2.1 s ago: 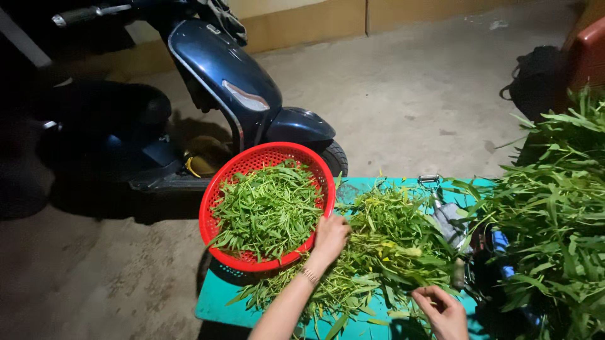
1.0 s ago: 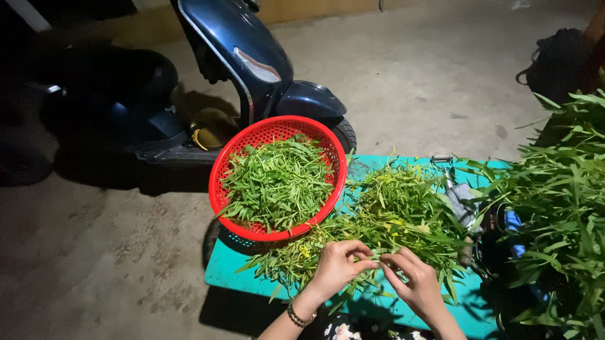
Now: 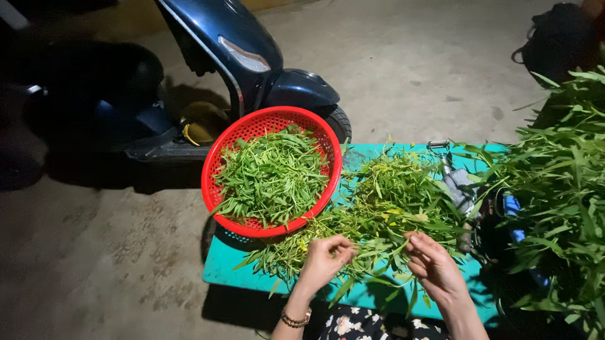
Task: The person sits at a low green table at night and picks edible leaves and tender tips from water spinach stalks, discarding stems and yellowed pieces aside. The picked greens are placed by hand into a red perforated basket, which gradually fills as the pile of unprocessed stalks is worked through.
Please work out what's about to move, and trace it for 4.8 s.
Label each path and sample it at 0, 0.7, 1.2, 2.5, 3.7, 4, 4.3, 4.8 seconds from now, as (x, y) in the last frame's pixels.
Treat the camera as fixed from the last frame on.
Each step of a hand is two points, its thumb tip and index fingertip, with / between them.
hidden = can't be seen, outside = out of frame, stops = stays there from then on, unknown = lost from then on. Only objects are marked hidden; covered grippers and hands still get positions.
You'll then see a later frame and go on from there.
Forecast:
thin water spinach sprig: (395, 253) (375, 250) (394, 239) hidden hidden hidden hidden hidden
long-leaved water spinach sprig: hidden hidden hidden hidden hidden (410, 221) (419, 220) (453, 217)
left hand: (357, 250)/(360, 248) (378, 254)/(375, 251) (344, 251)/(337, 237) (330, 258)/(325, 232) (385, 230)/(390, 224) (381, 220)/(391, 219) (392, 216)/(390, 214) (368, 212)/(369, 208)
right hand: (415, 239)/(407, 236) (394, 243)/(389, 240) (404, 228)/(400, 225) (365, 188)/(360, 186) (434, 274)/(431, 281) (432, 269)/(431, 279) (437, 272)/(437, 285) (478, 265)/(475, 262)

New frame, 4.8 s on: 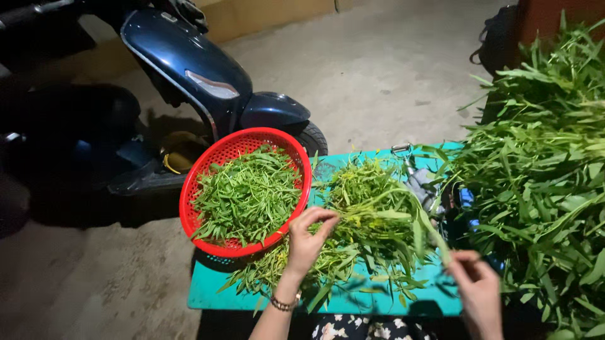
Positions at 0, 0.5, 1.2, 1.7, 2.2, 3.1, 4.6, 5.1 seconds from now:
long-leaved water spinach sprig: (416, 215) (402, 224) (388, 235) (397, 237) (395, 278) (418, 274) (432, 294) (426, 302)
left hand: (336, 220)/(336, 215) (342, 252)/(343, 248) (338, 254)/(339, 252) (333, 258)/(331, 257) (325, 266)/(324, 263) (306, 258)/(305, 244) (338, 203)/(348, 200) (326, 215)/(327, 212)
right hand: (448, 258)/(446, 257) (388, 260)/(384, 242) (454, 234)/(453, 235) (396, 261)/(398, 253) (382, 260)/(366, 238) (398, 241)/(394, 237) (415, 265)/(413, 269) (402, 266)/(399, 265)

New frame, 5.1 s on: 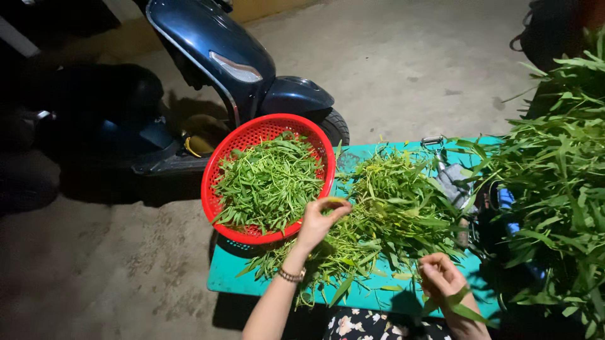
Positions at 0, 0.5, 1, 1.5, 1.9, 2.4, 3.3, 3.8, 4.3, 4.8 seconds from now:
long-leaved water spinach sprig: (449, 302) (460, 325) (408, 300) (402, 278) (401, 281) (407, 266) hidden hidden hidden hidden
short stem with yellow leaf: (336, 202) (339, 233) (353, 245) hidden hidden hidden hidden hidden hidden hidden
water spinach sprig with yellowed leaves: hidden hidden hidden hidden hidden hidden hidden (391, 206) (373, 224) (385, 232)
left hand: (349, 208)/(350, 204) (353, 244)/(356, 241) (364, 260)/(363, 258) (386, 263)/(390, 258) (388, 270)/(393, 268) (344, 253)/(343, 249) (353, 245)/(355, 232) (372, 205)/(372, 202) (352, 223)/(352, 217) (363, 255)/(365, 250)
right hand: (425, 264)/(421, 263) (454, 262)/(452, 251) (395, 254)/(394, 249) (409, 248)/(405, 245) (403, 253)/(400, 249) (389, 222)/(384, 221) (412, 245)/(406, 243) (442, 263)/(436, 259) (428, 262)/(423, 256) (406, 248)/(401, 233)

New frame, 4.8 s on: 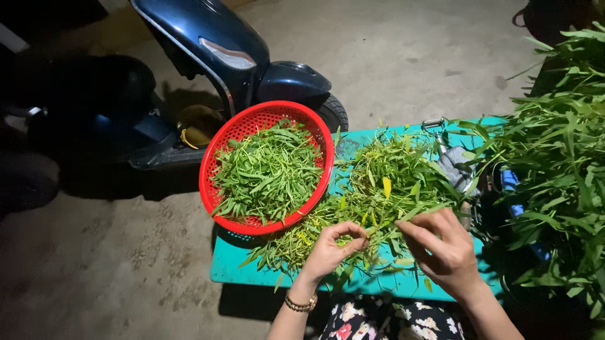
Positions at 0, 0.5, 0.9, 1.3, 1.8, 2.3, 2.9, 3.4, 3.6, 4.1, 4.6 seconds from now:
water spinach sprig with yellowed leaves: (386, 219) (385, 225) (378, 235) (375, 252) (417, 245) (446, 280) (446, 287) (453, 301) (454, 300) (452, 293) (440, 287)
left hand: (364, 242)/(366, 237) (364, 247)/(364, 243) (362, 247)/(363, 242) (366, 251)/(367, 246) (352, 237)/(352, 225) (369, 192)/(371, 189) (364, 157)/(366, 153) (376, 208)/(377, 199) (374, 199)/(371, 195) (346, 224)/(343, 223) (360, 247)/(358, 245)
right hand: (408, 234)/(402, 219) (418, 233)/(411, 220) (399, 256)/(394, 241) (388, 255)/(386, 245) (435, 235)/(431, 231) (454, 247)/(448, 245) (442, 251)/(440, 251) (443, 259)/(443, 258) (443, 258)/(442, 257) (449, 252)/(447, 248) (391, 253)/(388, 243)

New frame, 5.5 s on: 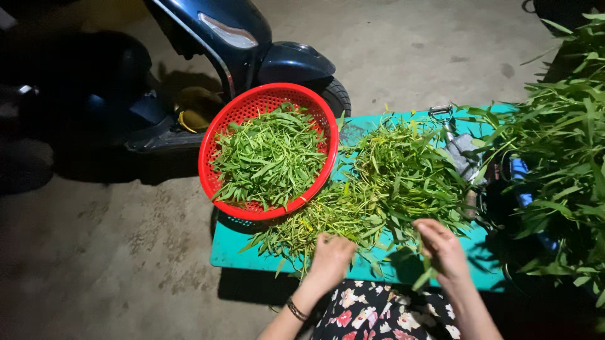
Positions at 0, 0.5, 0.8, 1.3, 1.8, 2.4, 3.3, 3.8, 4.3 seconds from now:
water spinach sprig with yellowed leaves: (423, 264) (427, 265) (415, 266) (434, 271) (442, 294) hidden hidden hidden hidden
left hand: (347, 253)/(352, 251) (374, 249)/(370, 238) (408, 254)/(402, 246) (345, 230)/(347, 208) (399, 162)/(398, 155) (393, 116)/(392, 108) (349, 213)/(352, 196) (290, 250)/(276, 236) (290, 228)/(250, 212)
right hand: (420, 228)/(414, 226) (429, 233)/(421, 229) (414, 247)/(412, 244) (440, 243)/(431, 245) (453, 253)/(444, 253) (387, 230)/(385, 217) (410, 204)/(410, 182) (441, 261)/(455, 251) (356, 242)/(377, 218)

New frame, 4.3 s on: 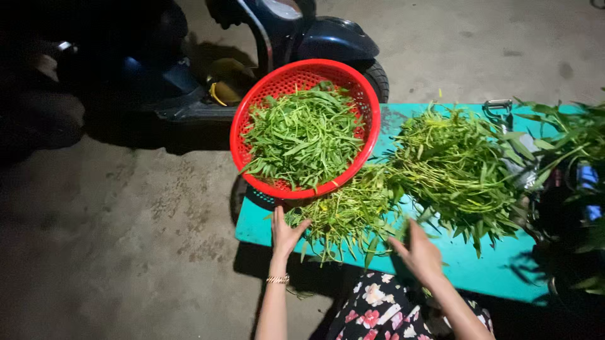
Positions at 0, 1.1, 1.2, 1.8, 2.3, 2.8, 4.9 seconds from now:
pile of yellowed stems and leaf scraps: (345, 215) (405, 202) (437, 202) outside outside outside hidden
left hand: (317, 212)/(277, 191) (402, 232)/(405, 225) (424, 242)/(432, 231) outside outside (495, 291)/(507, 276) (411, 106)/(408, 104)
right hand: (384, 234)/(408, 213) (400, 233)/(406, 224) (423, 242)/(432, 234) outside outside outside unknown

